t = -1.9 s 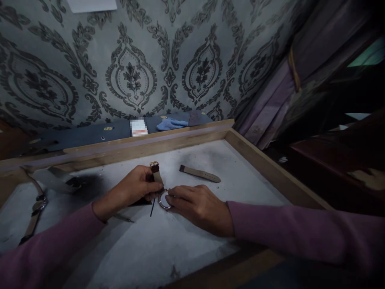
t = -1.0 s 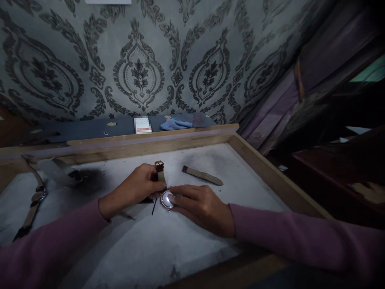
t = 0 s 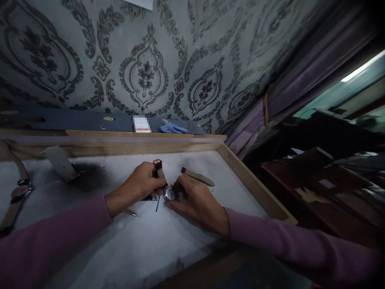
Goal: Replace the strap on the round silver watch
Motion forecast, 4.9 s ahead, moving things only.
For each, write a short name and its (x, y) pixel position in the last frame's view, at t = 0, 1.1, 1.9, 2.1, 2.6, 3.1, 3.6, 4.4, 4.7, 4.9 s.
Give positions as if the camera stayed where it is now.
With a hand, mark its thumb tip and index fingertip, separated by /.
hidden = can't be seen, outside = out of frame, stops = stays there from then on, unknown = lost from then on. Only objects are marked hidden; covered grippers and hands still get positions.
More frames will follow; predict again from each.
round silver watch case: (171, 193) (169, 193) (166, 195) (159, 191) (160, 187) (159, 193) stops
brown strap half with buckle: (160, 171) (149, 174) (142, 183) (136, 178) (132, 176) (134, 178) (136, 179) stops
left hand: (165, 183)/(166, 185) (164, 185)/(158, 185) (158, 193)/(153, 195) (155, 185)/(148, 188) (152, 183)/(142, 186) (152, 185)/(144, 189) stops
right hand: (168, 201)/(176, 193) (169, 199)/(167, 192) (164, 207)/(161, 191) (158, 203)/(156, 187) (161, 197)/(157, 179) (160, 193)/(155, 183) (159, 193)/(155, 187) stops

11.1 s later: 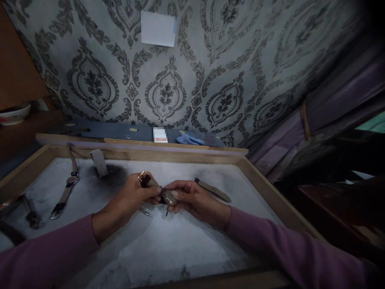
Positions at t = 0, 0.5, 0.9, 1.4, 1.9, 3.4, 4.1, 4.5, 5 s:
round silver watch case: (170, 197) (169, 202) (168, 204) (169, 207) (171, 209) (174, 204) (175, 204) (174, 204) (173, 209)
brown strap half with buckle: (151, 181) (151, 183) (152, 184) (154, 185) (156, 188) (165, 179) (166, 180) (165, 180) (162, 184)
left hand: (167, 189)/(156, 190) (166, 191)/(157, 192) (166, 192)/(158, 193) (167, 194)/(159, 194) (168, 197)/(161, 197) (171, 199)/(165, 191) (171, 198)/(165, 190) (172, 198)/(168, 190) (171, 197)/(166, 197)
right hand: (172, 194)/(165, 190) (169, 196)/(164, 193) (168, 199)/(163, 198) (166, 199)/(164, 202) (166, 201)/(164, 204) (169, 194)/(170, 200) (170, 194)/(168, 197) (169, 194)/(168, 198) (167, 199)/(167, 202)

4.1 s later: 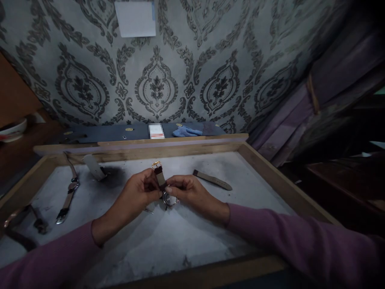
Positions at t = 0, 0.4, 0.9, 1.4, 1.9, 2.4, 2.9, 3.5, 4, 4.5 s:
round silver watch case: (170, 198) (170, 199) (169, 203) (168, 205) (169, 205) (177, 188) (176, 192) stops
brown strap half with buckle: (160, 177) (159, 176) (156, 180) (158, 183) (159, 183) (172, 165) (170, 170) stops
flat dark metal blade: hidden hidden hidden hidden hidden (150, 196) (151, 196) (151, 187) (152, 192) (152, 192)
thin silver spring bar tool: (149, 210) (149, 210) (149, 210) (149, 210) (149, 210) (149, 210) (149, 210) (149, 210) (144, 228) (147, 219)
left hand: (166, 193)/(160, 186) (166, 193)/(163, 186) (165, 193)/(162, 192) (165, 194)/(162, 195) (165, 193)/(162, 194) (148, 187)/(148, 189) (142, 195)/(145, 197) (144, 190)/(143, 196) (132, 232)/(140, 227) (124, 233)/(144, 220)
right hand: (164, 190)/(164, 193) (164, 190)/(164, 194) (163, 195)/(163, 197) (161, 199)/(165, 197) (162, 198)/(165, 200) (171, 181)/(174, 184) (170, 184)/(172, 187) (171, 185)/(173, 188) stops

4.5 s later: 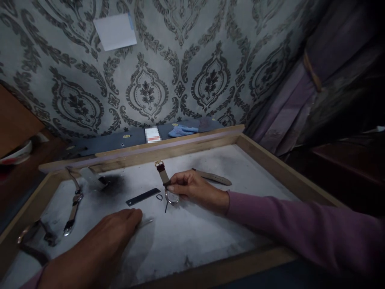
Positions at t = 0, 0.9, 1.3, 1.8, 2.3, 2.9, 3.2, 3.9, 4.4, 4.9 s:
round silver watch case: (173, 196) (170, 191) (173, 188) (172, 187) (175, 181) (176, 182) (176, 185) (176, 190) stops
brown strap half with buckle: (163, 174) (166, 170) (170, 166) (172, 164) (173, 159) (172, 160) (171, 164) (167, 171) stops
thin silver spring bar tool: (144, 224) (175, 216) (182, 216) (187, 210) (180, 201) (165, 187) (164, 190) stops
left hand: (125, 240)/(144, 225) (163, 220)/(162, 227) (174, 220)/(171, 231) (190, 217)/(185, 226) (188, 203)/(178, 215) (172, 189)/(164, 200) (170, 194)/(162, 205) (171, 196)/(164, 205) (171, 197)/(165, 205) (172, 195)/(168, 206)
right hand: (165, 189)/(170, 192) (166, 184)/(170, 188) (168, 179)/(171, 182) (169, 178)/(173, 180) (172, 173)/(174, 175) (171, 174)/(171, 178) (171, 178)/(173, 181) (169, 184)/(175, 188) stops

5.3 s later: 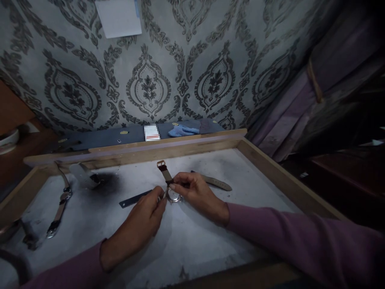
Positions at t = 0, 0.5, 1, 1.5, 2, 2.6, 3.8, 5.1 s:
round silver watch case: (174, 194) (174, 194) (175, 193) (175, 195) (176, 194) (176, 195) (176, 194) (170, 204)
brown strap half with buckle: (165, 173) (166, 173) (166, 173) (166, 173) (167, 173) (168, 174) (172, 171) (155, 185)
thin silver spring bar tool: (165, 195) (165, 194) (165, 194) (165, 195) (166, 195) (166, 195) (163, 190) (179, 223)
left hand: (168, 198)/(162, 208) (168, 197)/(164, 207) (167, 196)/(164, 205) (167, 198)/(164, 207) (167, 197)/(165, 206) (167, 197)/(167, 205) (164, 195)/(159, 204) (166, 193)/(161, 196)
right hand: (169, 187)/(174, 191) (169, 187)/(173, 191) (169, 187)/(173, 191) (170, 189)/(173, 192) (171, 188)/(175, 192) (170, 189)/(176, 191) (171, 187)/(172, 188) (163, 203)/(164, 187)

